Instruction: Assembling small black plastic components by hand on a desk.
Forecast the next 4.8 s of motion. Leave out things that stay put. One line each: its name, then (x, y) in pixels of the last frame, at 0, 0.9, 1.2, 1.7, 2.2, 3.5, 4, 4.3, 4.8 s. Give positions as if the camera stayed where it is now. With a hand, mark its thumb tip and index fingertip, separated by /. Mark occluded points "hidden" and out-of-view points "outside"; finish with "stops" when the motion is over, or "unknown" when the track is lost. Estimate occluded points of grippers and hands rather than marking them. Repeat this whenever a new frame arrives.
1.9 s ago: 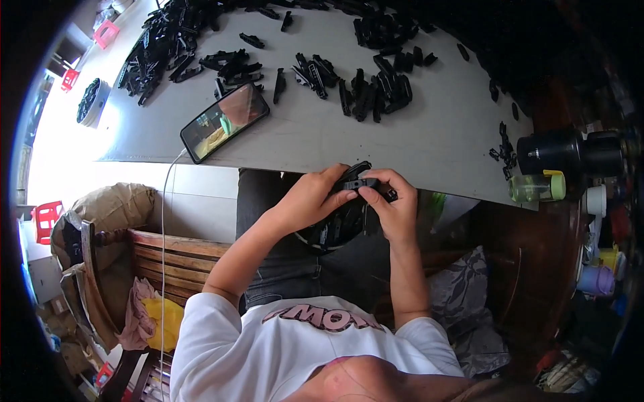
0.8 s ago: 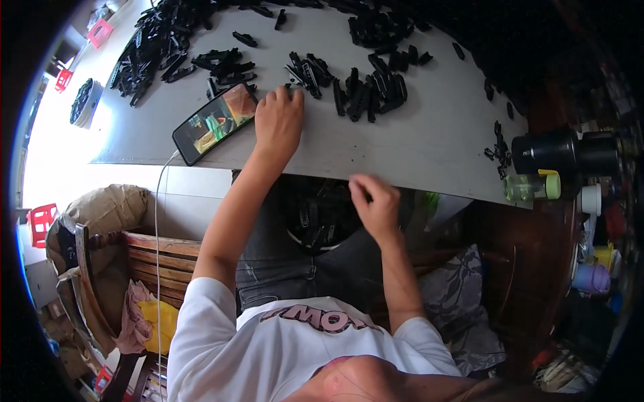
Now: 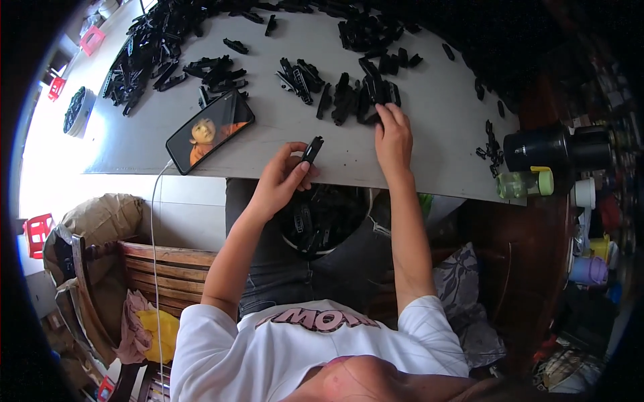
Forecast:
black plastic clip body: (311, 153) (330, 185) (339, 177) (347, 178) (350, 182) hidden hidden hidden hidden
black plastic clip body: (324, 100) (324, 100) (324, 100) (324, 100) (324, 100) (329, 147) (345, 169) (351, 180) hidden
black plastic clip cover: hidden hidden hidden hidden hidden (354, 161) (357, 175) (361, 178) hidden
left hand: (306, 163)/(309, 148) (337, 198)/(336, 174) (338, 198)/(337, 177) (346, 195)/(345, 171) (345, 197)/(348, 177) (322, 129)/(334, 136) (356, 188)/(350, 183) (357, 191)/(357, 181) (315, 94)/(309, 89)
right hand: (381, 122)/(381, 108) (338, 183)/(345, 171) (345, 185)/(362, 161) (353, 184)/(360, 155) (359, 192)/(369, 167) (368, 155)/(360, 149) (358, 174)/(364, 156) (359, 174)/(360, 159) (380, 101)/(382, 89)

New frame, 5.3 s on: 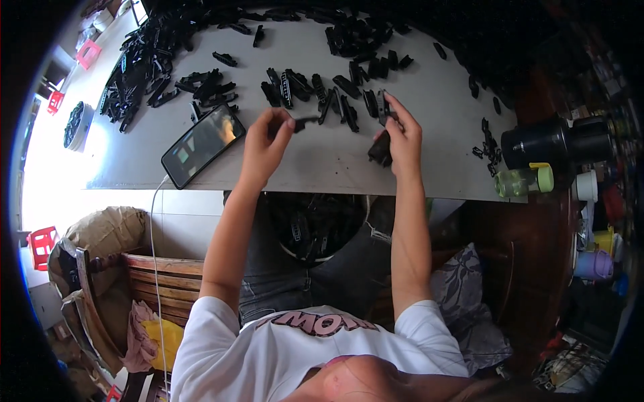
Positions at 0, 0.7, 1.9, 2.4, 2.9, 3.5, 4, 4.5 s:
black plastic clip body: (300, 124) (320, 174) hidden hidden hidden hidden hidden hidden
black plastic clip body: (326, 106) (326, 106) (325, 102) (331, 155) (344, 164) hidden hidden hidden
black plastic clip cover: (370, 104) (370, 104) (371, 105) (350, 155) (358, 160) hidden hidden hidden
black plastic clip body: hidden hidden hidden (340, 106) (340, 106) (338, 118) (337, 148) hidden
left hand: (290, 120)/(291, 121) (326, 186)/(320, 174) (315, 122)/(316, 112) (333, 164)/(329, 148) (346, 171)/(351, 157) (326, 119)/(332, 107) (346, 162)/(341, 142) (329, 129)/(328, 112)
right hand: (387, 116)/(389, 94) (337, 194)/(335, 186) (372, 108)/(379, 99) (345, 159)/(344, 147) (356, 160)/(357, 143) (353, 86)/(351, 67) (345, 149)/(355, 143) (376, 111)/(378, 111)

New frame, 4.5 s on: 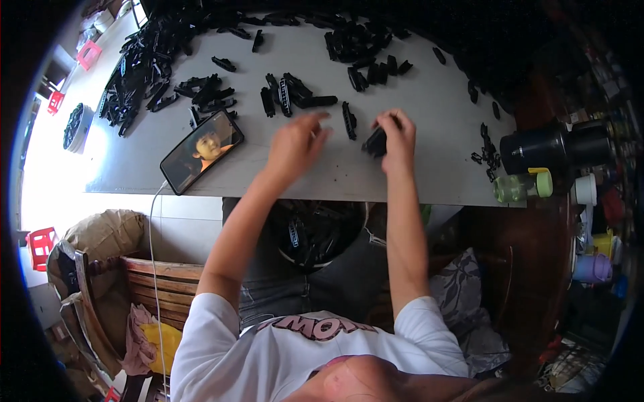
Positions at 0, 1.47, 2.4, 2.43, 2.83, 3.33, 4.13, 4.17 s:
black plastic clip body: (318, 102) (324, 246) hidden hidden hidden hidden hidden hidden
black plastic clip body: (349, 121) (349, 121) (349, 121) (349, 121) (330, 127) (317, 167) (297, 186) (296, 189)
left hand: (328, 137)/(328, 119) (319, 261)/(322, 237) (322, 201)/(328, 190) (327, 180)/(333, 167) (332, 146)/(327, 138) (319, 179)/(316, 156) (300, 191)/(297, 179) (301, 193)/(297, 181)
right hand: (375, 118)/(378, 118) (325, 251)/(325, 234) (346, 203)/(345, 188) (351, 186)/(350, 173) (350, 67)/(367, 49) (339, 128)/(344, 101) (360, 131)/(361, 116) (359, 139)/(361, 123)

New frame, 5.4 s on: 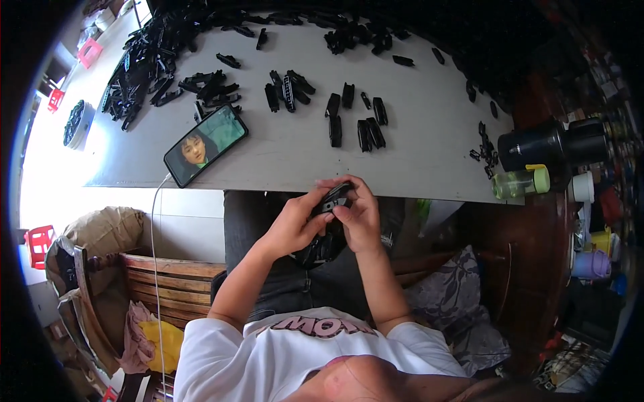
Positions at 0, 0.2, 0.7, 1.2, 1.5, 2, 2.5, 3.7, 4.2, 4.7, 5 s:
black plastic clip body: (332, 197) (340, 181) hidden hidden hidden hidden hidden hidden hidden hidden hidden
black plastic clip body: (272, 97) (272, 97) (297, 128) (326, 164) (327, 166) hidden hidden hidden hidden hidden hidden
black clip body with white lettering: (289, 93) (289, 93) (289, 93) (289, 93) (289, 93) (293, 115) (297, 138) (322, 198) (322, 212) hidden hidden
black plastic clip body: hidden hidden hidden hidden hidden hidden (311, 141) (311, 147) (311, 147) (311, 147) (314, 159)
black plastic clip body: (277, 84) (277, 84) (277, 84) (277, 84) (277, 84) (280, 102) (284, 124) stops
black plastic clip cover: (335, 132) (335, 132) (336, 135) (353, 171) (349, 169) hidden hidden hidden hidden hidden hidden
black plastic clip cover: (333, 106) (333, 106) (333, 106) (333, 106) (333, 106) (334, 103) (343, 109) (344, 207) (330, 213) hidden hidden
left hand: (328, 216)/(335, 190) (326, 197)/(325, 175) (283, 119)/(283, 110) (332, 179)/(330, 158) (330, 180)/(332, 165) (309, 96)/(303, 74) (304, 152)/(291, 122) (322, 215)/(322, 190) (313, 225)/(314, 207) (305, 214)/(319, 196) (302, 162)/(313, 145)
right hand: (337, 202)/(338, 184) (341, 181)/(343, 168) (336, 149)/(342, 134) (336, 167)/(345, 154) (332, 164)/(344, 142) (332, 102)/(339, 95) (343, 117)/(343, 95) (328, 206)/(339, 189) (317, 217)/(322, 204) (364, 173)/(369, 166) (357, 139)/(366, 129)

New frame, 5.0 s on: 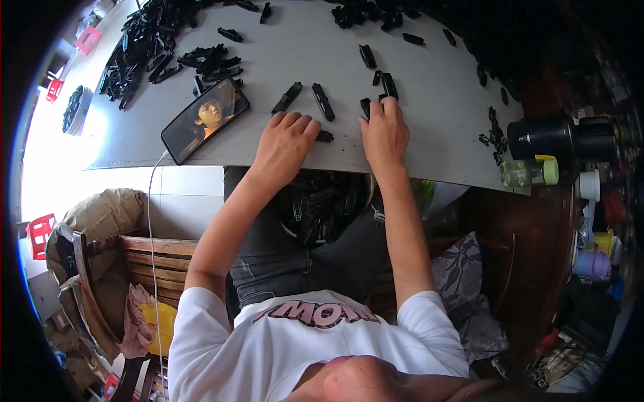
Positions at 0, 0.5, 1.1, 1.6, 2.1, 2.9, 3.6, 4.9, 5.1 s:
black plastic clip body: (318, 135) (329, 156) (340, 168) hidden hidden hidden hidden hidden hidden
black plastic clip body: (287, 97) (287, 97) (287, 97) (288, 97) (320, 133) hidden hidden hidden hidden
black plastic clip body: (323, 103) (323, 103) (323, 103) (323, 103) (323, 103) (323, 103) (332, 126) hidden hidden
black plastic clip cover: (367, 109) (344, 153) (350, 167) hidden hidden hidden hidden hidden hidden
black plastic clip cover: (387, 108) (387, 108) (387, 108) (384, 108) (347, 142) (394, 123) hidden hidden hidden
black plastic clip cover: (389, 86) (389, 86) (389, 86) (389, 86) (389, 86) (389, 86) (365, 123) hidden hidden
left hand: (305, 137)/(317, 120) (336, 167)/(328, 149) (342, 189)/(344, 159) (279, 112)/(283, 99) (331, 153)/(325, 132) (319, 117)/(333, 93) (336, 136)/(332, 118) (310, 196)/(313, 175) (308, 197)/(311, 174)
right hand: (363, 116)/(373, 106) (350, 162)/(357, 134) (346, 178)/(345, 152) (377, 113)/(389, 106) (358, 151)/(366, 132) (394, 108)/(397, 106) (371, 133)/(368, 109) (326, 176)/(331, 172) (332, 182)/(334, 168)

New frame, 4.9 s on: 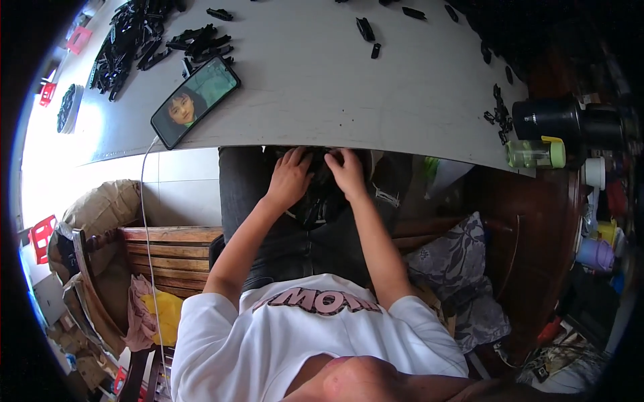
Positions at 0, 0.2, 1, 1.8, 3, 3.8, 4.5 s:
black plastic clip cover: (365, 29) (365, 29) (365, 29) (365, 29) (353, 133) (360, 121) hidden
black plastic clip body: hidden hidden hidden hidden (311, 134) (347, 129) hidden
bunch of black clip bodies: (200, 44) (200, 44) (200, 44) (240, 22) (309, 47) stops
left hand: (308, 174)/(311, 152) (306, 175)/(309, 152) (309, 193)/(320, 174) (254, 34)/(254, 7) (316, 150)/(313, 122) (352, 147)/(353, 118) (314, 116)/(318, 95)
right hand: (325, 154)/(330, 149) (331, 160)/(333, 145) (362, 49)/(367, 29) (361, 47)/(361, 29) (370, 121)/(363, 126) (363, 115)/(359, 103) (379, 1)/outside

